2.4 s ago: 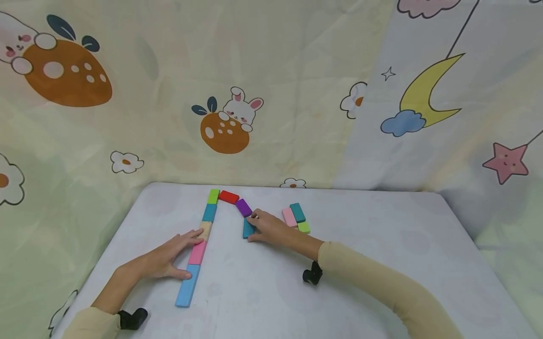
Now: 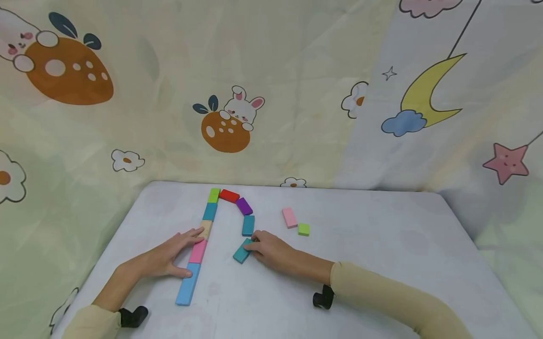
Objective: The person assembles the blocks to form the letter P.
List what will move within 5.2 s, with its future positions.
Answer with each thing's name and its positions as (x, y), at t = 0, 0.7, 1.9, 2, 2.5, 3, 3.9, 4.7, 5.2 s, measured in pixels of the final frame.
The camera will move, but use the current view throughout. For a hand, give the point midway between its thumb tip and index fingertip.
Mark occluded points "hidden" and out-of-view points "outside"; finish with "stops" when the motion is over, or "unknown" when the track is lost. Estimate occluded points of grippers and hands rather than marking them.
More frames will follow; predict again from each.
light pink rectangular block: (289, 218) (289, 218) (269, 223) (251, 239) (217, 259) (222, 254) (224, 253) hidden hidden
small lime green square block: (304, 229) (304, 229) (304, 229) (304, 229) (304, 229) (304, 229) (304, 227) (206, 252) (207, 251)
right hand: (248, 254) (248, 249) (271, 226) (254, 239) (220, 262) (225, 258) (304, 230) (204, 256) (204, 254)

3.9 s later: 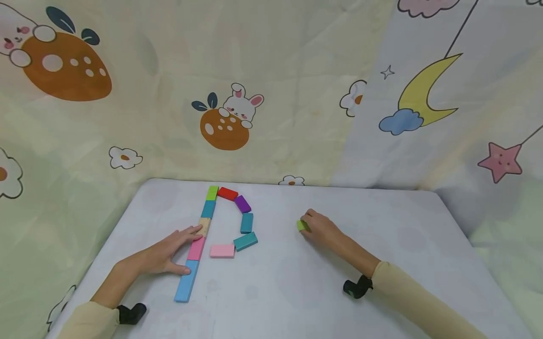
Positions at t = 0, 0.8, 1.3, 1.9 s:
small lime green square block: (302, 225) (205, 250) stops
right hand: (302, 228) (203, 254) (202, 251) (221, 242)

